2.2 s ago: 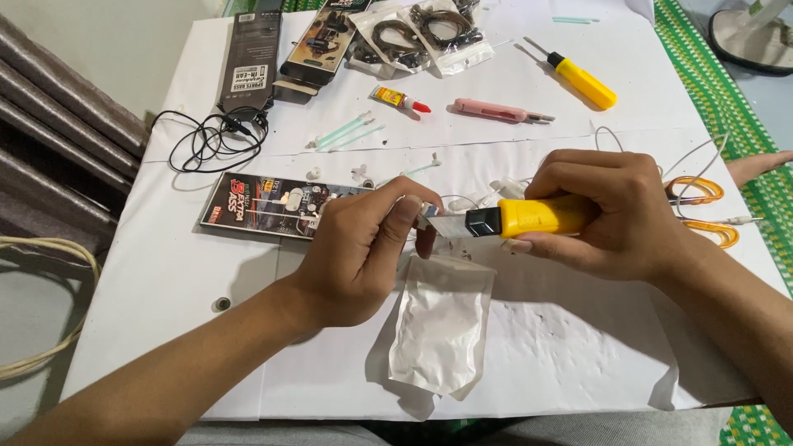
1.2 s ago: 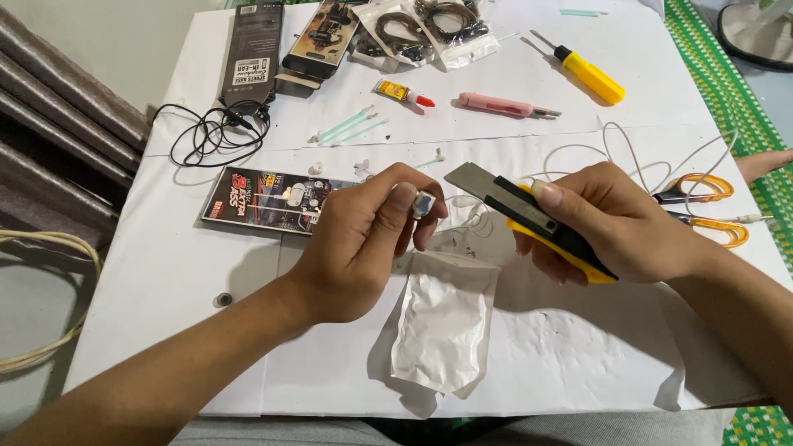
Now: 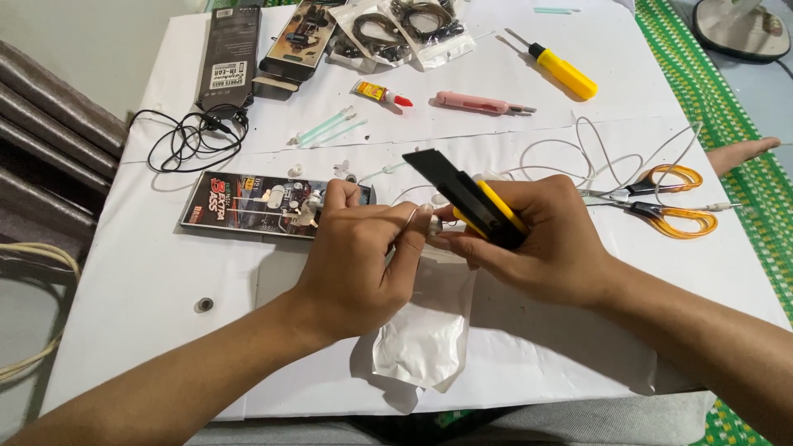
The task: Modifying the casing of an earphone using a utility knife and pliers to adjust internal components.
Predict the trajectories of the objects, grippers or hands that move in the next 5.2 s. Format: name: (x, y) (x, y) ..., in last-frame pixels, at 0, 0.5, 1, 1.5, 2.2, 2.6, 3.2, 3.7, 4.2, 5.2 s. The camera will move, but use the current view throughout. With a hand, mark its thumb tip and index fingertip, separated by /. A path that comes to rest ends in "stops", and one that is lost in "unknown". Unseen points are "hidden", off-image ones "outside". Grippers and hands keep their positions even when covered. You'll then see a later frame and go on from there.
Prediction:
yellow and black utility knife: (477, 206) (499, 185) (480, 238) (481, 241) (475, 250) (472, 252) (468, 245) (474, 250) (474, 255) (470, 258)
white wired earphone: (432, 224) (421, 211) (398, 195) (395, 188) (393, 182) (397, 183) (396, 172) (402, 172) (396, 181) (395, 199)
left hand: (413, 229)/(413, 261) (414, 207)/(438, 216) (386, 187)/(418, 214) (384, 180)/(409, 213) (384, 170)/(413, 192) (391, 174)/(400, 231) (386, 161)/(386, 226) (386, 158)/(408, 172) (388, 158)/(401, 177) (392, 162)/(410, 188)
right hand: (450, 253)/(440, 219) (472, 230)/(478, 223) (469, 222)/(466, 262) (468, 224)/(458, 262) (459, 227)/(450, 265) (453, 230)/(449, 267) (450, 222)/(447, 258) (458, 215)/(450, 266) (457, 221)/(450, 270) (454, 230)/(440, 274)

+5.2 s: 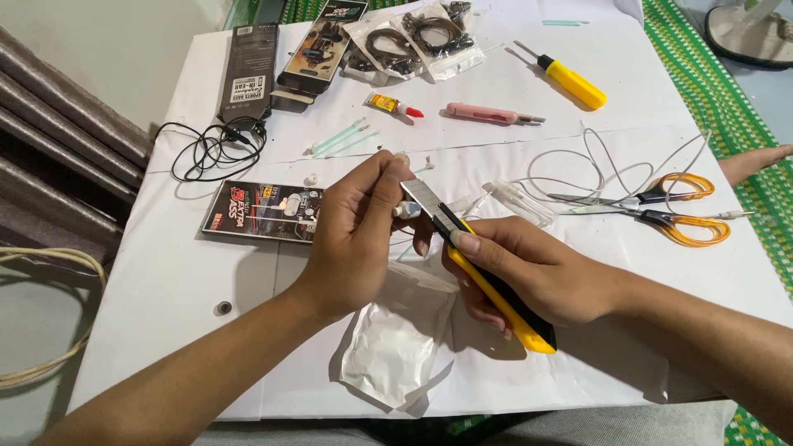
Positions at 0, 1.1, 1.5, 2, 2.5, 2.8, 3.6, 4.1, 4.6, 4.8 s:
yellow and black utility knife: (481, 266) (481, 265) (505, 215) (506, 215) (493, 249) (483, 267) (485, 295) (499, 267) (525, 221) (511, 238)
white wired earphone: (406, 208) (402, 216) (444, 218) (451, 218) (418, 187) (426, 195) (437, 195) (427, 193) (422, 206) (423, 211)
left hand: (403, 173)/(420, 197) (409, 178)/(422, 198) (434, 195)/(436, 229) (442, 209)/(445, 247) (409, 181)/(403, 221) (416, 185)/(410, 226) (429, 192)/(422, 213) (420, 189)/(416, 222) (409, 195)/(402, 228) (413, 199)/(404, 234)
right hand: (464, 239)/(451, 282) (464, 245)/(475, 290) (472, 244)/(465, 229) (467, 239)/(456, 233) (483, 211)/(468, 242) (471, 227)/(437, 245) (466, 233)/(449, 266) (476, 220)/(457, 247) (504, 232)/(481, 217) (489, 262)/(460, 224)

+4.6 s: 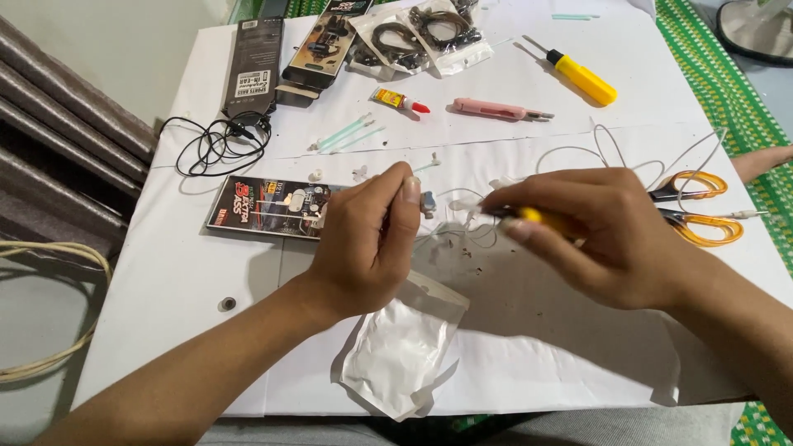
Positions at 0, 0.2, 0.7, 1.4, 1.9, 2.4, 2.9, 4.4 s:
yellow and black utility knife: (533, 218) (519, 235) (522, 233) (517, 229) (516, 227) (514, 227) (510, 226) (523, 233)
right hand: (511, 229)/(488, 214) (496, 259)/(466, 220) (499, 256)/(471, 219) (491, 249)/(470, 211) (486, 246)/(472, 208) (483, 244)/(473, 209) (477, 238)/(473, 203) (495, 248)/(476, 220)

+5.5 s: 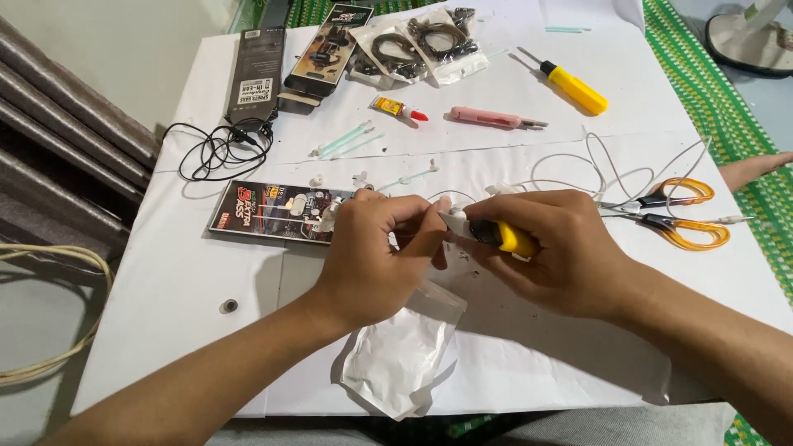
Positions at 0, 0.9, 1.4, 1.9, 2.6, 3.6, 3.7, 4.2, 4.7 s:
yellow and black utility knife: (508, 237) (525, 225) (518, 229) (517, 229) (531, 229) (513, 224) stops
white wired earphone: (450, 214) (467, 210) (459, 215) (457, 218) (452, 218) (441, 209) stops
left hand: (453, 214)/(444, 261) (473, 247)/(467, 196) (457, 238)/(464, 212) (463, 243)/(464, 220) (455, 242)/(452, 217) (447, 225)/(439, 205) (446, 224)/(440, 204) (436, 216)/(440, 201) (438, 217)/(438, 201)
right hand: (482, 256)/(467, 225) (486, 232)/(473, 214) (485, 244)/(474, 231) (485, 249)/(475, 231) (510, 256)/(483, 224) (489, 240)/(493, 232) stops

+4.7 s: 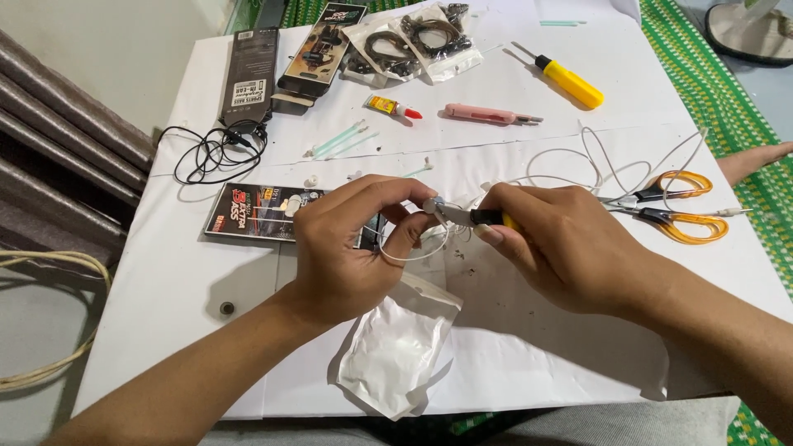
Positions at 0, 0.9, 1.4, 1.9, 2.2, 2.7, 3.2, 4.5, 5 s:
yellow and black utility knife: (508, 219) (512, 222) (510, 223) (509, 223) (511, 223) (515, 221) (512, 218) (523, 200) (537, 183)
white wired earphone: (432, 206) (432, 210) (432, 210) (431, 208) (430, 207) (428, 208) (426, 200) (445, 217) (422, 186)
left hand: (432, 216)/(431, 199) (425, 217)/(430, 201) (420, 217)/(431, 201) (429, 213)/(428, 197) (426, 211)/(426, 201) (423, 210)/(425, 199) (423, 204)/(424, 190) (445, 228)/(439, 215) (423, 201)/(429, 179)
right hand: (482, 233)/(486, 230) (485, 235)/(491, 237) (482, 235)/(491, 238) (485, 234)/(493, 237) (482, 234)/(497, 240) (481, 230)/(496, 237) (479, 225)/(499, 225) (479, 204)/(497, 202) (496, 191)/(512, 165)

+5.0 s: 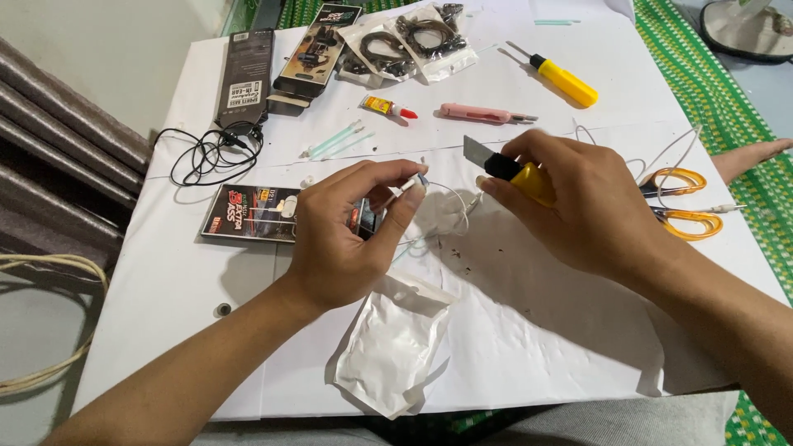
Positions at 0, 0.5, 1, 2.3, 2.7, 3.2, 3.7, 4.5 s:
yellow and black utility knife: (527, 177) (524, 216) (549, 239) (649, 344) stops
white wired earphone: (415, 182) (418, 180) (418, 185) (449, 209) (446, 205) (454, 203) (452, 208) (438, 194)
left hand: (417, 197)/(422, 175) (418, 194)/(427, 180) (416, 199)/(425, 187) (438, 219)/(447, 201) (446, 221)/(449, 204) (436, 213)/(452, 194) (441, 217)/(449, 206) (424, 184)/(433, 181)
right hand: (490, 187)/(505, 161) (485, 230)/(494, 213) (505, 263)/(527, 257) (467, 227)/(446, 208) (468, 223)/(457, 221) (458, 216)/(442, 219) (463, 218)/(449, 221) (461, 219)/(449, 192)

